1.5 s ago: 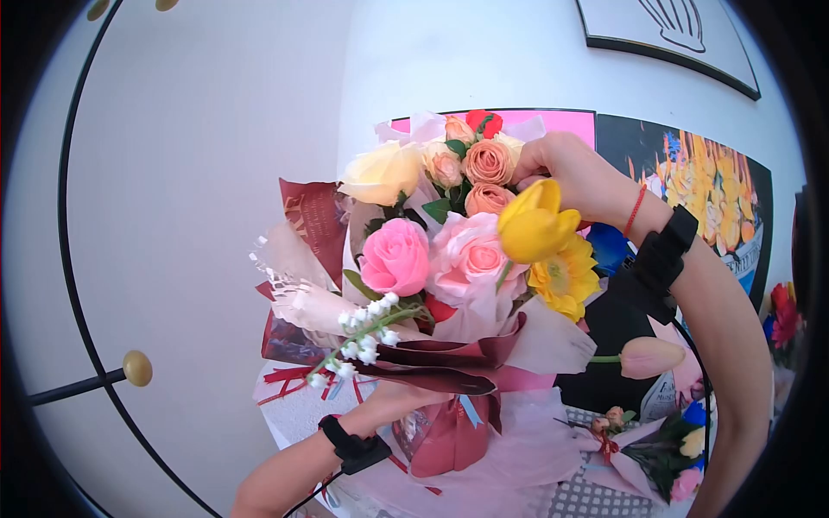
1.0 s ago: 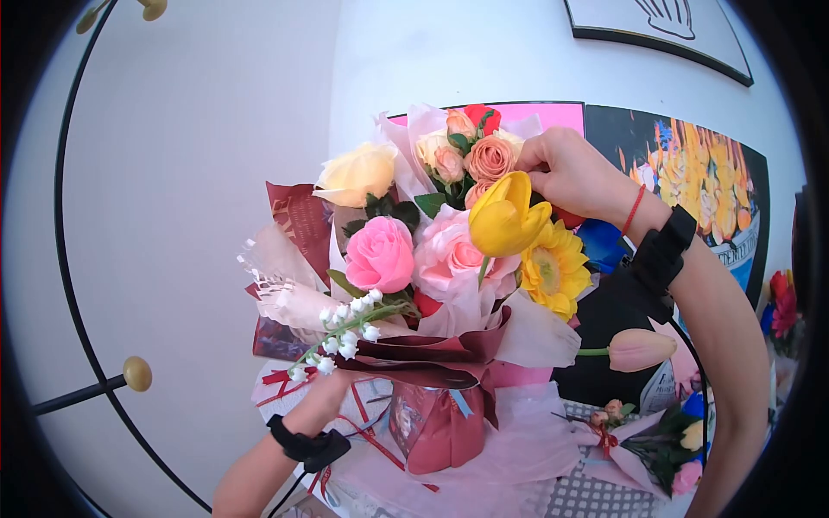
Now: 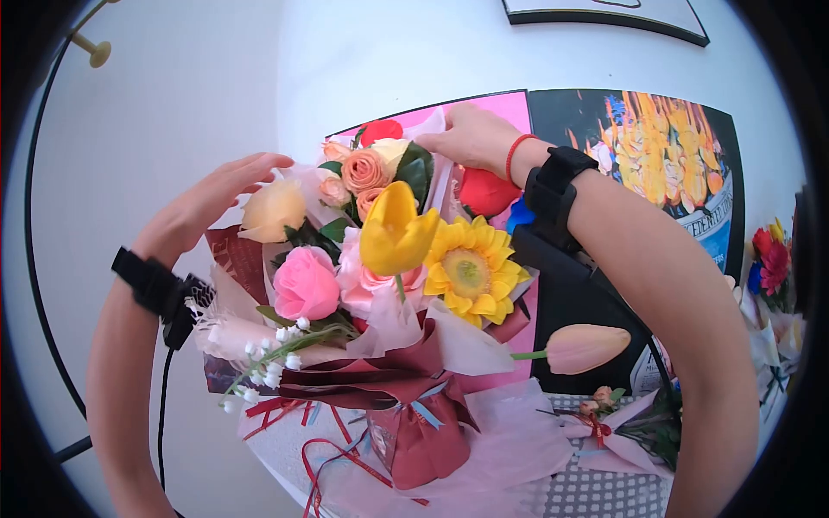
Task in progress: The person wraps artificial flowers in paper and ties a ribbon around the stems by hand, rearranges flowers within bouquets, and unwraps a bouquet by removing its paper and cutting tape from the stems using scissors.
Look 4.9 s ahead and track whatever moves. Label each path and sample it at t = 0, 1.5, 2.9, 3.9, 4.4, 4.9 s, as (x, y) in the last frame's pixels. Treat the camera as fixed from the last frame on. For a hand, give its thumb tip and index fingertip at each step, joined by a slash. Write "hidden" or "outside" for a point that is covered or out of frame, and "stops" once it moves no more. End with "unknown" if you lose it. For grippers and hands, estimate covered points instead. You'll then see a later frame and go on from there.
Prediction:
mixed bouquet in maroon paper: (382, 295) (390, 299) (396, 302) (200, 258) (211, 266) (245, 272)
left hand: (274, 159)/(286, 166) (333, 211)/(362, 168) (414, 405)/(401, 378) (229, 343)/(208, 317) (241, 321)/(226, 306) (268, 320)/(257, 307)
right hand: (418, 138)/(451, 143) (458, 162)/(441, 157) (483, 194)/(474, 171) (548, 307)/(546, 286) (537, 379)/(532, 372) (531, 398)/(526, 393)

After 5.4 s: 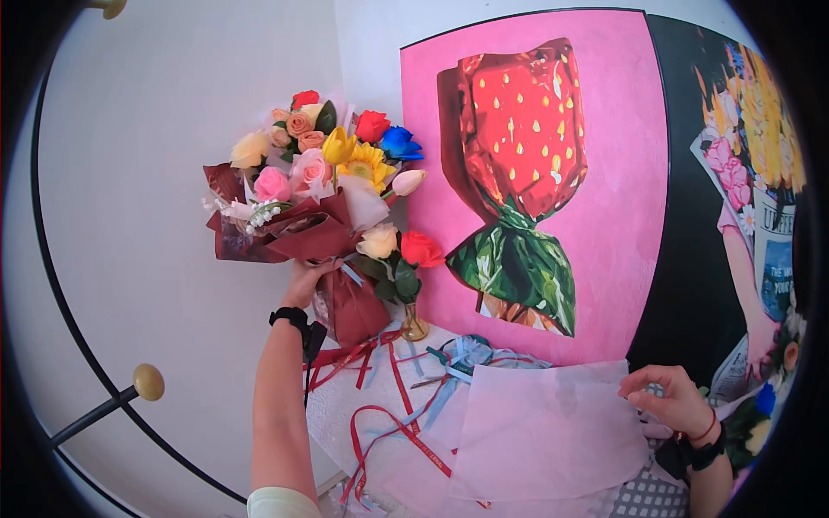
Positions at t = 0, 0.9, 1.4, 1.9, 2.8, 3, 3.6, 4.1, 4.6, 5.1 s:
bunch of multicolored artificial roses: (749, 430) (749, 430) (749, 430) (749, 430) (749, 430) (749, 430) (747, 442) hidden (730, 278) (707, 296)
pale pink bouquet wrapping paper: (714, 472) (714, 472) (714, 472) (714, 472) (714, 472) (714, 472) (709, 458) (724, 451) (725, 348) (763, 273)
red ribbon with gold lettering: (686, 438) (686, 438) (686, 438) (686, 438) (686, 438) (686, 438) (682, 438) (689, 441) (692, 390) (713, 406)
left hand: (338, 262)/(328, 249) (333, 264)/(322, 251) (320, 270)/(309, 251) (315, 271)/(301, 251) (315, 268)/(298, 252) (590, 326)/(590, 290) (680, 444)/(695, 416) (690, 454)/(697, 421) (706, 386)/(706, 346) (710, 428)/(714, 389)
right hand: (631, 399)/(626, 391) (628, 408)/(622, 396) (625, 411)/(620, 400) (623, 414)/(616, 402) (656, 409)/(649, 386) (765, 367)/(759, 341) unknown

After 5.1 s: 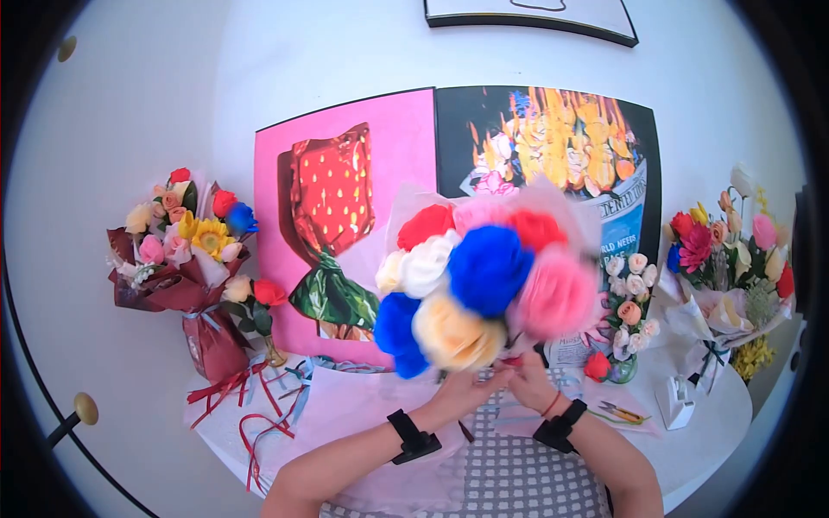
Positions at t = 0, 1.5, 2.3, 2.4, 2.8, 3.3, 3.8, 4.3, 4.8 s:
bunch of multicolored artificial roses: (477, 287) (370, 256) (395, 257) (393, 256) (387, 256) (394, 247) stops
pale pink bouquet wrapping paper: (518, 259) (373, 296) (421, 298) (420, 297) (415, 296) (424, 296) stops
red ribbon with gold lettering: (510, 363) (443, 325) (456, 343) (458, 342) (456, 336) (471, 344) (478, 341) (475, 351) (493, 339)
left hand: (509, 377)/(500, 349) (447, 323)/(459, 325) (445, 326)/(469, 341) (445, 327)/(469, 341) (442, 325)/(462, 342) (447, 326)/(470, 345) (452, 331)/(470, 346) stops
right hand: (495, 370)/(498, 342) (454, 344)/(455, 332) (473, 332)/(474, 334) (480, 324)/(483, 326) (545, 275)/(548, 274) (486, 343)/(491, 342) (504, 336)/(507, 335) (482, 355)/(484, 353) (499, 336)/(502, 334)

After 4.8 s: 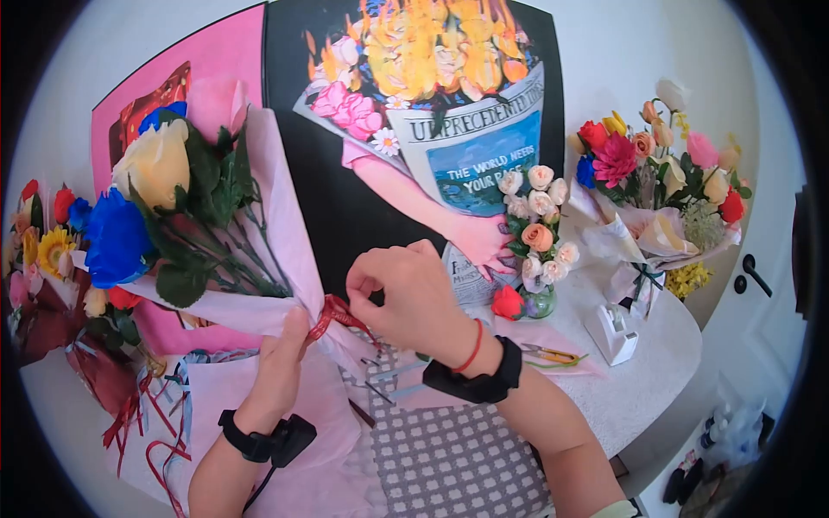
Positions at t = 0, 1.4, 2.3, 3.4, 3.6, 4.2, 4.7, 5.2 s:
bunch of multicolored artificial roses: (188, 207) (162, 197) (152, 259) (176, 256) (264, 236) (430, 126) (385, 130) (396, 139)
pale pink bouquet wrapping paper: (249, 269) (248, 246) (263, 266) (293, 255) (289, 310) (287, 233) (280, 265) (207, 399)
red ribbon with gold lettering: (334, 315) (335, 320) (340, 328) (385, 407) stops
left hand: (294, 305)/(327, 309) (259, 283)/(300, 287) (297, 302)/(312, 325) (296, 307)/(307, 294) (348, 343)/(350, 323) (317, 309)/(313, 284) (277, 315)/(276, 290) (192, 414)/(215, 407)
right hand: (356, 299)/(359, 296) (367, 286)/(370, 272) (341, 298)/(341, 295) (327, 319)/(310, 276) (319, 331)/(331, 296) (412, 220)/(396, 202) (421, 210)/(393, 201) (420, 209)/(398, 207)

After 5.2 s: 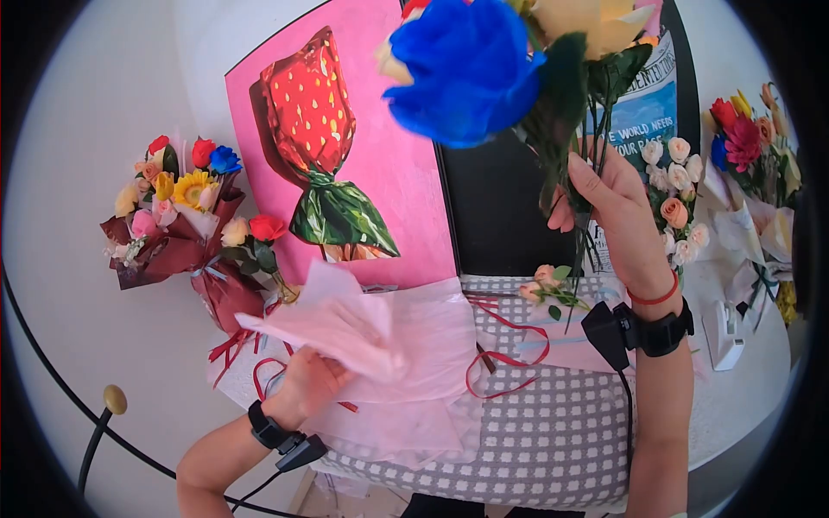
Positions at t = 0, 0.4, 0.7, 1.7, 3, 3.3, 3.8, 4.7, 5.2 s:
bunch of multicolored artificial roses: (551, 91) (486, 133) (463, 151) (424, 153) (408, 148) (407, 149) (403, 156) (383, 160) (386, 158)
pale pink bouquet wrapping paper: (334, 326) (358, 335) (347, 314) (323, 311) stops
small yellow-handled scissors: hidden hidden hidden hidden (634, 273) (512, 218) (525, 208) (469, 254) (486, 253)
left hand: (320, 332)/(345, 330) (399, 381)/(405, 372) (370, 367)/(382, 348) (464, 218)/(465, 210) (462, 214)/(458, 204) (465, 217)/(453, 210) (463, 214)/(454, 210) (455, 211)/(453, 194) (453, 205)/(452, 190)
right hand: (574, 154)/(554, 153) (553, 174)/(542, 177) (543, 195)/(543, 201) (522, 223)/(514, 209) (645, 274)/(649, 281) (533, 198)/(528, 207) (555, 173)/(523, 203) (486, 248)/(475, 264) (471, 275)/(486, 251)

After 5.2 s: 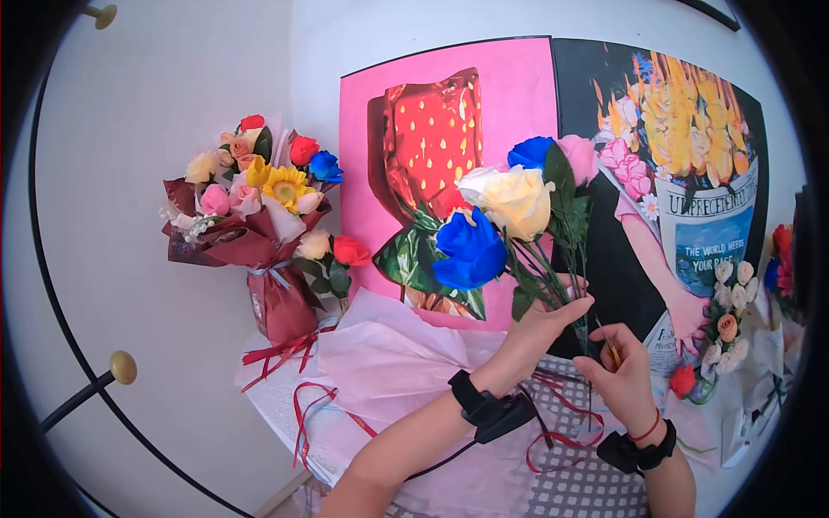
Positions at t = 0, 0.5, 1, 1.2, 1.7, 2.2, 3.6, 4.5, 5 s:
bunch of multicolored artificial roses: (531, 233) (529, 245) (524, 251) (524, 252) (515, 246) (526, 257) (509, 252) (568, 353) (550, 378)
small yellow-handled scissors: (611, 350) (618, 346) (621, 340) (629, 326) (603, 351) (612, 353) (604, 348) (644, 336) (629, 348)
left hand: (586, 298)/(580, 281) (587, 300)/(581, 278) (585, 297)/(580, 282) (582, 294)/(576, 280) (580, 296)/(574, 278) (582, 303)/(568, 270) (581, 298)/(569, 271) (615, 372)/(619, 376) (592, 384)/(597, 437)
right hand: (579, 363)/(596, 343) (596, 350)/(595, 346) (607, 342)/(606, 337) (625, 333)/(616, 335) (604, 350)/(595, 353) (613, 346)/(600, 357) (606, 346)/(596, 357) (651, 343)/(644, 341) (634, 352)/(631, 351)

